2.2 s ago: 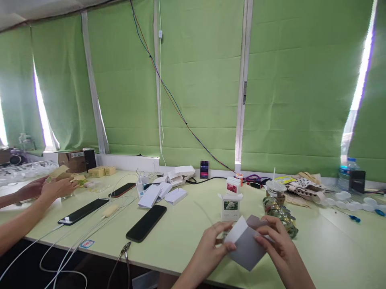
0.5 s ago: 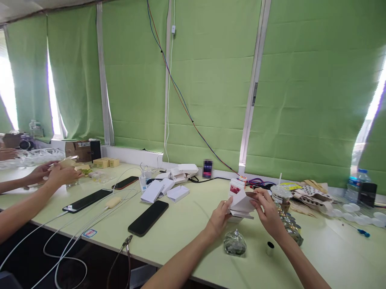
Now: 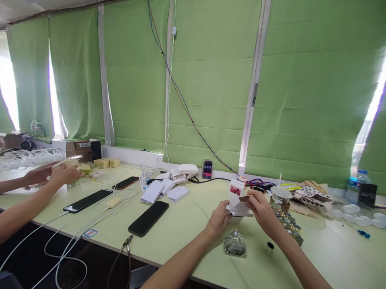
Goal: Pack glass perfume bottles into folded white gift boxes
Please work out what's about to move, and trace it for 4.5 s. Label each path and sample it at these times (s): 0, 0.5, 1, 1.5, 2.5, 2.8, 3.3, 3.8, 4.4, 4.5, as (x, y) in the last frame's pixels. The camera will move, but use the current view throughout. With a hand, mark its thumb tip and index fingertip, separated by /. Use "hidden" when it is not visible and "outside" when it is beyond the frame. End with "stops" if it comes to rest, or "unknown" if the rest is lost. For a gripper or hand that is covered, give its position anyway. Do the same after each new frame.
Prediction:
white gift box with green flower picture: (235, 218) (235, 218) (235, 216) (235, 208) stops
round glass perfume bottle: (235, 244) (235, 244) (235, 244) (235, 244) (237, 241) (237, 241) (236, 243) (236, 245) (243, 251) (243, 250)
small silver spray nozzle: hidden hidden hidden hidden (272, 251) (272, 251) hidden hidden (258, 245) (259, 245)
left hand: (230, 217)/(232, 203) (228, 218)/(235, 207) (229, 215)/(233, 200) (231, 213)/(223, 192) (235, 252)/(236, 236) (236, 250)/(237, 236) (237, 249)/(237, 238) (236, 248)/(233, 232) (242, 252)/(247, 238) (243, 255)/(248, 236)
right hand: (247, 202)/(243, 205) (242, 201)/(236, 202) (240, 203)/(236, 203) (264, 211)/(260, 205) (271, 251)/(266, 250) (283, 244)/(277, 240) (271, 253)/(269, 258) (261, 249)/(259, 257) (261, 241)/(256, 242) (260, 243)/(257, 241)

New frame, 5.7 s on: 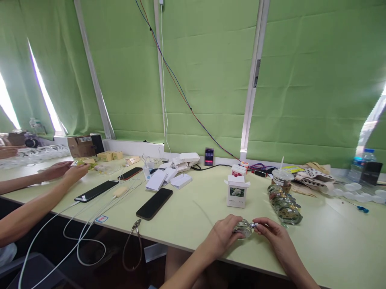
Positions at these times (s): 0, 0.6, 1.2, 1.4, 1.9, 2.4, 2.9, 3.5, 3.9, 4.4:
left hand: (244, 237)/(245, 222) (241, 234)/(243, 224) (239, 232)/(243, 225) (238, 231)/(244, 225) (239, 233)/(244, 225) (239, 234)/(245, 228) (239, 233)/(244, 226) (235, 231)/(241, 223) stops
right hand: (256, 225)/(253, 222) (256, 227)/(251, 226) (256, 227)/(250, 227) (255, 227)/(249, 227) (254, 227)/(250, 231) (254, 226)/(255, 241) (257, 223)/(258, 242) (255, 227)/(252, 228) (255, 225)/(255, 242) (255, 228)/(250, 229)

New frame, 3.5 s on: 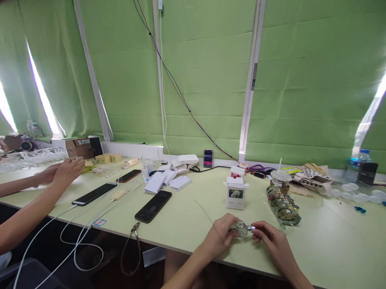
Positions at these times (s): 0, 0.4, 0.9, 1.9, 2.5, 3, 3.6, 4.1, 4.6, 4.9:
round glass perfume bottle: (239, 229) (240, 231) (239, 229) (240, 229) (237, 226) (239, 230) (236, 229) (242, 233) (247, 232) (246, 232)
small silver spray nozzle: (250, 229) (252, 232) (251, 229) (251, 229) (247, 219) hidden hidden hidden hidden hidden
silver perfume cap: hidden hidden hidden hidden (277, 227) (251, 223) (246, 220) (246, 223) (249, 219) (248, 219)
left hand: (235, 233)/(240, 224) (236, 235)/(241, 227) (234, 234)/(239, 225) (235, 236)/(239, 225) (233, 232)/(234, 221) (236, 237)/(236, 226) (233, 234)/(232, 224) (242, 243)/(236, 228) (239, 241)/(237, 231) (231, 214)/(223, 196)
right hand: (254, 229)/(251, 230) (254, 226)/(255, 244) (254, 229)/(250, 230) (255, 228)/(252, 230) (278, 226)/(273, 224) (256, 227)/(250, 219) (254, 229)/(247, 211) (256, 228)/(252, 207) (252, 225)/(247, 212) (252, 229)/(252, 209)

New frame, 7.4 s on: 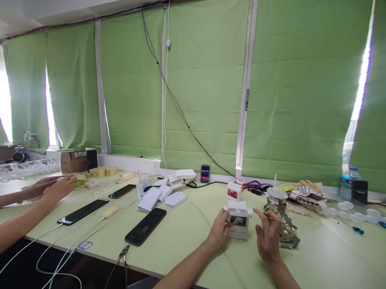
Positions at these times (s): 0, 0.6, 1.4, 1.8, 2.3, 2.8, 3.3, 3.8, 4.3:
left hand: (230, 226)/(236, 214) (227, 222)/(234, 211) (228, 218)/(221, 206) (230, 224)/(227, 210) (232, 224)/(227, 213) (233, 222)/(227, 212) (229, 224)/(238, 214) (230, 223)/(237, 212) (233, 221)/(226, 211)
right hand: (259, 226)/(254, 210) (255, 227)/(253, 207) (252, 220)/(254, 215) (247, 220)/(250, 212) (245, 221)/(243, 216) (245, 223)/(244, 213) (249, 222)/(243, 217) (247, 222)/(242, 213) (249, 218)/(253, 207)

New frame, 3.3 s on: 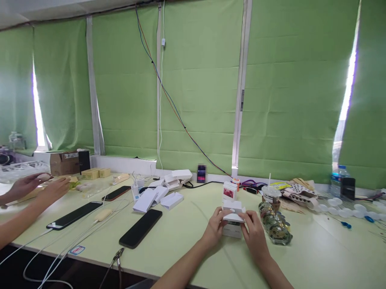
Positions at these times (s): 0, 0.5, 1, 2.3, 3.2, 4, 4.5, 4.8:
left hand: (224, 224)/(233, 213) (226, 223)/(232, 212) (228, 221)/(221, 211) (230, 222)/(224, 206) (226, 223)/(229, 212) (228, 228)/(233, 220) stops
right hand: (244, 221)/(238, 216) (242, 221)/(237, 213) (244, 218)/(247, 206) (239, 221)/(236, 213) (241, 218)/(242, 208) (244, 220)/(241, 213) stops

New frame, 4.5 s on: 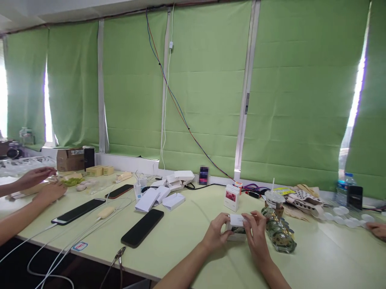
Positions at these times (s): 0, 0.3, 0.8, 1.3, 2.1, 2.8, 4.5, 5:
white gift box with green flower picture: (236, 227) (237, 226) (238, 227) (238, 227) (238, 227) (238, 227) (229, 217) (229, 217)
left hand: (232, 232)/(233, 225) (233, 232)/(233, 224) (234, 234)/(236, 223) (235, 234)/(235, 223) (236, 235)/(237, 221) (234, 233)/(235, 219) (224, 215)/(223, 210) (224, 216)/(225, 212)
right hand: (246, 222)/(242, 216) (244, 223)/(242, 217) (245, 222)/(243, 218) (245, 222)/(243, 218) (245, 222)/(242, 218) (246, 223)/(242, 218) (230, 231)/(239, 203) (236, 219)/(233, 212)

